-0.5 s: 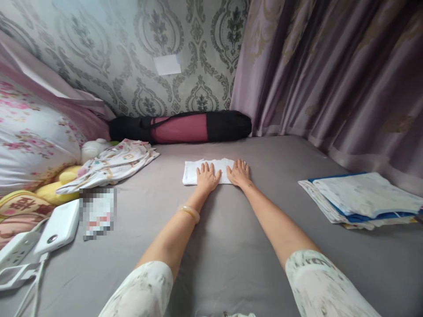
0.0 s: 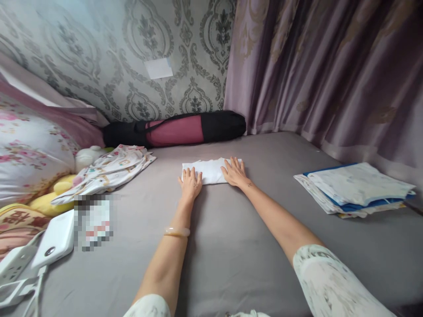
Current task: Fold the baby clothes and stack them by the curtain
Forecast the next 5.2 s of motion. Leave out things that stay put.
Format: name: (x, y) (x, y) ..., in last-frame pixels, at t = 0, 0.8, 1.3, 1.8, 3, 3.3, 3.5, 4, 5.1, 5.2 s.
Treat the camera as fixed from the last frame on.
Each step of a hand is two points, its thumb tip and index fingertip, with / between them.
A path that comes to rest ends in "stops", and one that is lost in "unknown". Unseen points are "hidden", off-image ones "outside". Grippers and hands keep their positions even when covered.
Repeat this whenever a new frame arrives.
left hand: (200, 174)/(194, 168) (197, 174)/(193, 169) (195, 175)/(192, 168) (194, 174)/(192, 167) (174, 173)/(175, 167) (174, 174)/(175, 168) (174, 174)/(175, 168) (173, 170)/(175, 165) (208, 168)/(208, 161) (208, 168)/(208, 162)
right hand: (223, 168)/(226, 161) (215, 170)/(216, 164) (208, 169)/(209, 163) (204, 169)/(206, 164) (192, 170)/(195, 164) (186, 172)/(189, 165) (186, 172)/(189, 165) (182, 179)/(180, 168) (211, 167)/(210, 161) (211, 168)/(209, 161)

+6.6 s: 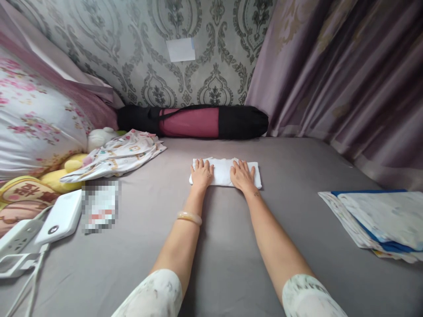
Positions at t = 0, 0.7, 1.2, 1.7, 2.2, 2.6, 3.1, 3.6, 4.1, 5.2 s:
white folded baby garment: (225, 173) (225, 173) (225, 173) (226, 172) (227, 169) (233, 143) (228, 169) (230, 175) stops
left hand: (212, 166)/(209, 162) (206, 165)/(201, 160) (206, 165)/(202, 162) (203, 163)/(206, 160) (204, 157)/(205, 156) (204, 138)/(205, 136) (200, 174)/(205, 173) (202, 174)/(208, 173) (223, 171)/(222, 163) (213, 168)/(206, 163)
right hand: (233, 167)/(234, 162) (245, 165)/(248, 161) (247, 166)/(246, 163) (250, 166)/(245, 161) (253, 161)/(247, 160) (263, 147)/(256, 144) (256, 175)/(252, 174) (253, 171)/(248, 172) (226, 170)/(223, 161) (240, 168)/(244, 162)

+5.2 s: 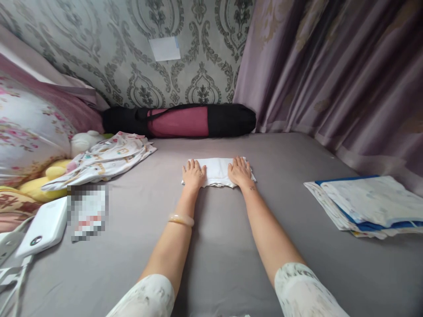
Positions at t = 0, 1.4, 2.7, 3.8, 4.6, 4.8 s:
left hand: (204, 166)/(197, 161) (201, 164)/(196, 159) (179, 159)/(183, 158) (178, 159)/(180, 158) (201, 162)/(204, 154) (210, 167)/(211, 159)
right hand: (231, 165)/(234, 159) (224, 165)/(226, 158) (208, 167)/(210, 160) (191, 168)/(194, 161) (208, 165)/(208, 156) (214, 167)/(213, 158)

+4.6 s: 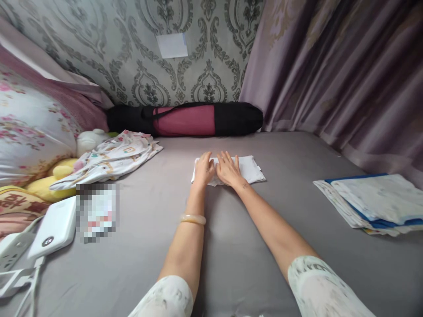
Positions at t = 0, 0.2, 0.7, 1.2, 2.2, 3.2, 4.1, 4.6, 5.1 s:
white folded baby garment: (228, 170) (228, 170) (228, 170) (228, 170) (228, 170) (229, 171) (262, 173) (367, 181) outside
left hand: (211, 161)/(213, 153) (219, 166)/(220, 158) (218, 164)/(216, 158) (215, 163)/(210, 159) (209, 165)/(202, 160) (203, 170)/(197, 170) (239, 159)/(232, 160) (324, 167)/(310, 169) (374, 189)/(351, 185)
right hand: (217, 164)/(217, 155) (223, 166)/(221, 158) (226, 165)/(225, 157) (231, 164)/(231, 157) (242, 163)/(245, 158) unknown

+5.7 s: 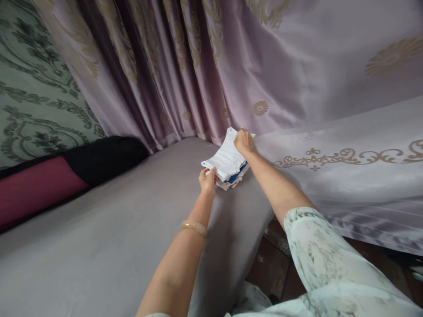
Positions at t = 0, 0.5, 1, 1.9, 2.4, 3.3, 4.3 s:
left hand: (216, 167)/(211, 169) (218, 175)/(211, 178) (217, 178)/(211, 180) (215, 180)/(211, 181) (198, 195)/(197, 196) (125, 228)/(129, 227) unknown
right hand: (241, 138)/(240, 135) (234, 151)/(236, 145) (233, 151)/(237, 145) (212, 160)/(215, 155) (207, 167)/(210, 162) (142, 210)/(144, 211) (134, 222)/(136, 222)

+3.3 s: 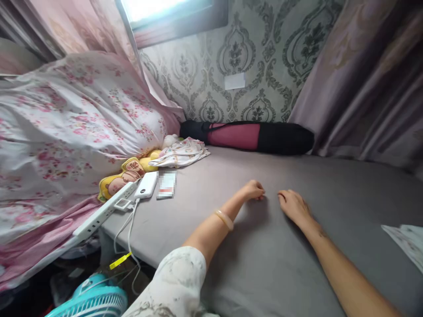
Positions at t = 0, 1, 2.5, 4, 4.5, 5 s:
baby garment with colorful cartoon print: (181, 156) (184, 155) (205, 159) (286, 183) (295, 196) (290, 203)
left hand: (264, 194)/(266, 196) (164, 160)/(165, 155) (212, 143)/(213, 146) (250, 180)/(254, 175) (238, 169)/(241, 168) (266, 186)/(271, 181)
right hand: (280, 195)/(277, 195) (269, 196)/(267, 197) (269, 196)/(267, 197) (330, 177)/(333, 176) (335, 186)/(336, 186) (332, 208)/(333, 210)

